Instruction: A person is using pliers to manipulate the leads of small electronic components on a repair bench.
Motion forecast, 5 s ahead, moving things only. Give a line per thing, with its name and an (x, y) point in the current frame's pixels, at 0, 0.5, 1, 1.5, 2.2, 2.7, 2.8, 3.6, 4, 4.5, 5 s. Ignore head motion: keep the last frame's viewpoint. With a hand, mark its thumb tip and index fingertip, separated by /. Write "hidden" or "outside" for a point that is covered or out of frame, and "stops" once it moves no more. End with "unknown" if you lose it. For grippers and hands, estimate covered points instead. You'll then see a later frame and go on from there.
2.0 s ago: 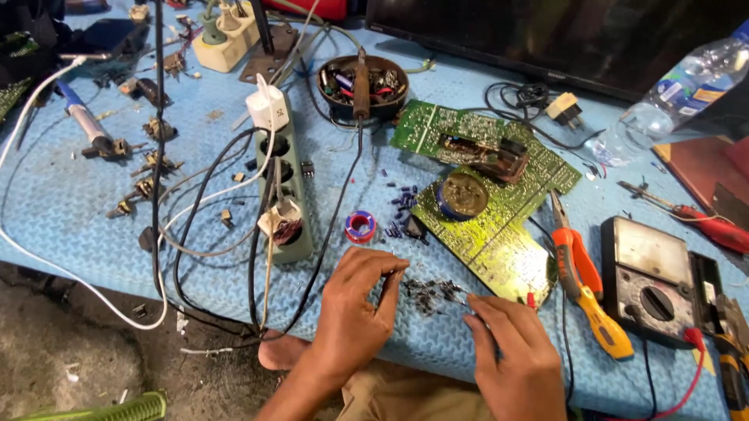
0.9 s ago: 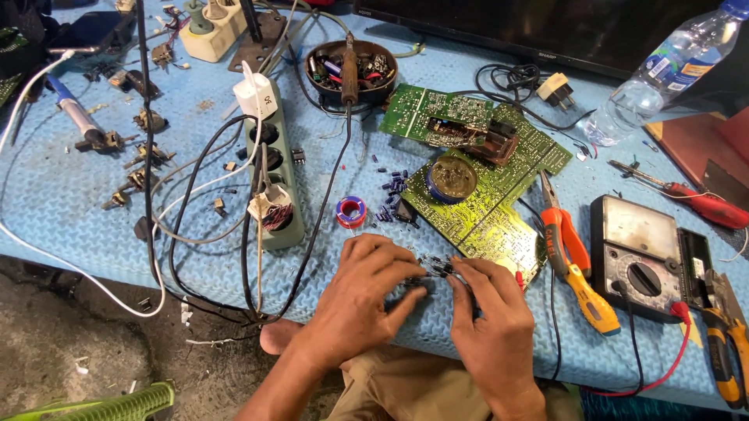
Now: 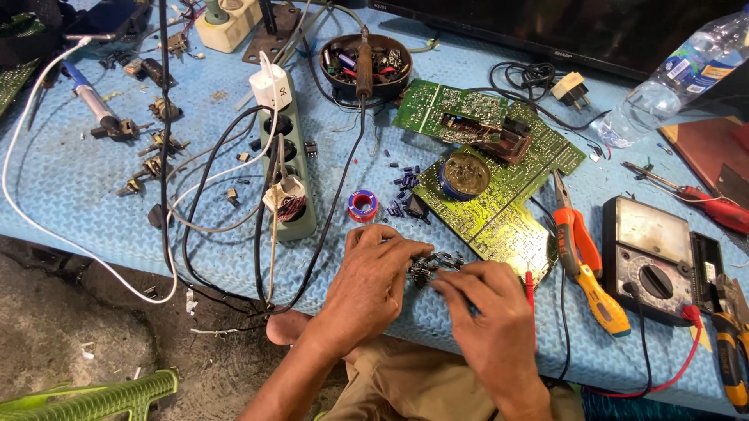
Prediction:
orange-handled needle-nose pliers: (570, 226) (570, 226) (570, 226) (570, 226) (570, 226) (570, 226) (570, 226) (570, 218) (583, 215) (497, 360) (462, 359)
small black diode with wire leads: hidden hidden hidden hidden (447, 260) (447, 262) (446, 261) (443, 260) (444, 262) (449, 272) (459, 283)
left hand: (407, 266)/(428, 251) (413, 265)/(431, 248) (404, 269)/(435, 248) (422, 270)/(434, 248) (446, 267)/(448, 259) (447, 270)/(445, 258) (442, 268)/(442, 259) (441, 266)/(439, 260) (440, 266)/(440, 260) (445, 279)/(443, 272) (453, 289)/(453, 286)
right hand: (437, 280)/(437, 271) (470, 283)/(473, 273) (489, 256)/(463, 244) (473, 251)/(465, 254) (453, 266)/(454, 256) (452, 271)/(454, 257) (452, 273)/(453, 257) (562, 223)/(586, 226) (576, 217)/(595, 217) (489, 380)/(507, 349) (444, 367)/(443, 349)

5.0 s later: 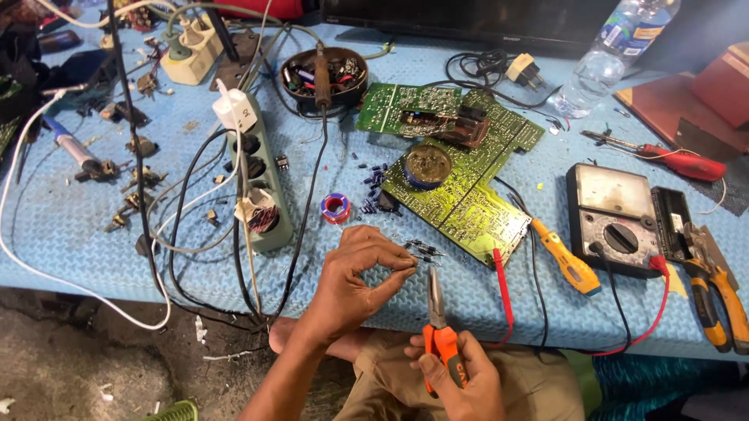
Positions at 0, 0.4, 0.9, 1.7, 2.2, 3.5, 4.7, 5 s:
orange-handled needle-nose pliers: (441, 340) (441, 335) (443, 335) (439, 328) (439, 326) (425, 332) (437, 331) (444, 326)
small black diode with wire leads: (417, 265) (419, 268) (416, 270) (412, 266) (410, 265) (397, 259) (405, 268) (409, 268)
left hand: (412, 272)/(411, 269) (418, 275)/(417, 269) (418, 276)/(414, 275) (412, 275)/(410, 271) (411, 275)/(408, 273) (390, 267)/(390, 259) (406, 276)/(403, 269) (409, 276)/(406, 272)
right hand: (424, 350)/(424, 334) (420, 345)/(423, 340) (422, 345)/(433, 347) (417, 339)/(432, 332) (417, 334)/(440, 338) (413, 347)/(407, 329) (421, 344)/(422, 343) (426, 339)/(452, 353)

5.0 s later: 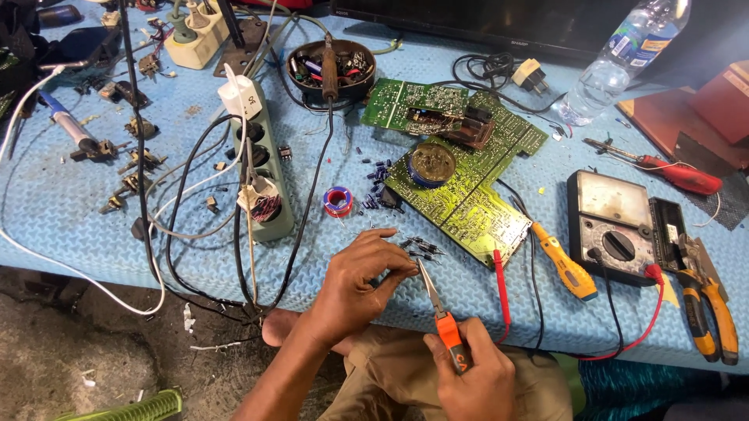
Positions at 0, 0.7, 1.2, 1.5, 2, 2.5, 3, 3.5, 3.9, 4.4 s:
orange-handled needle-nose pliers: (446, 326) (446, 323) (445, 325) (445, 325) (443, 325) (443, 326) (450, 326) (447, 327) (444, 329) (429, 333)
right hand: (428, 338)/(453, 354) (426, 336)/(441, 345) (425, 337)/(444, 342) (427, 337)/(450, 344) (423, 337)/(448, 351) (425, 341)/(437, 337) (433, 339)/(460, 353) (432, 336)/(458, 351) (427, 341)/(430, 344) (415, 350)/(412, 340)

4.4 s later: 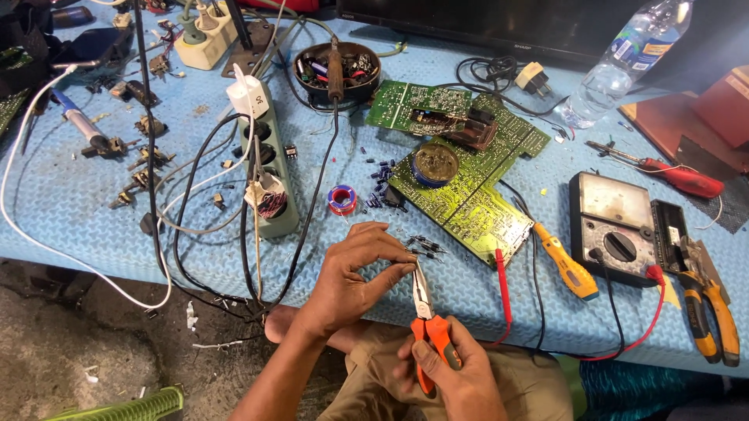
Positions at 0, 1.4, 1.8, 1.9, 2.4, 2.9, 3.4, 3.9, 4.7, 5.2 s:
orange-handled needle-nose pliers: (429, 329) (442, 323) (440, 322) (439, 321) (439, 321) (441, 319) (440, 320) (456, 320) (443, 334) (442, 334)
small black diode with wire leads: (415, 262) (417, 258) (416, 262) (416, 262) (417, 262) (420, 264) (423, 263) (414, 256) (422, 270) (429, 284)
left hand: (413, 270)/(414, 264) (409, 264)/(413, 256) (415, 267)/(414, 260) (415, 267)/(414, 261) (415, 269)/(414, 263) (422, 273)/(418, 259) (422, 270)/(421, 262) (401, 259)/(399, 256) (419, 276)/(418, 267) (428, 293)/(427, 286)
right hand: (415, 344)/(412, 335) (423, 336)/(433, 328) (420, 334)/(432, 334) (421, 333)/(435, 339) (420, 333)/(431, 339) (422, 330)/(438, 341) (424, 331)/(441, 344) (437, 334)/(435, 320) (423, 345)/(428, 330) (421, 344)/(431, 335)

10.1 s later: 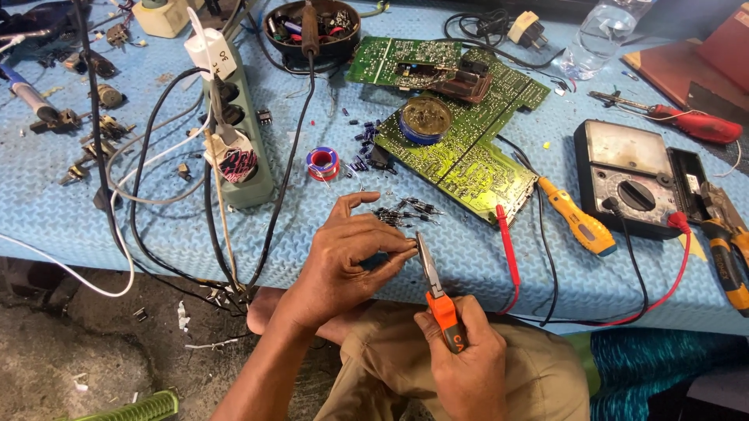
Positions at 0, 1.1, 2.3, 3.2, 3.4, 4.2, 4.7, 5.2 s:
small black diode with wire leads: (417, 246) (417, 245) (415, 247) (416, 246) (417, 247) (403, 230) (381, 226) (389, 225)
left hand: (417, 253)/(410, 253) (415, 253)/(410, 252) (414, 252)/(411, 255) (415, 251)/(411, 251) (416, 254)/(411, 254) (399, 236)/(397, 237) (379, 229)/(371, 228) (384, 228)/(373, 230)
right hand: (420, 317)/(432, 320) (414, 316)/(426, 309) (413, 316)/(429, 309) (409, 317)/(423, 308) (414, 314)/(428, 318) (418, 317)/(426, 303) stops

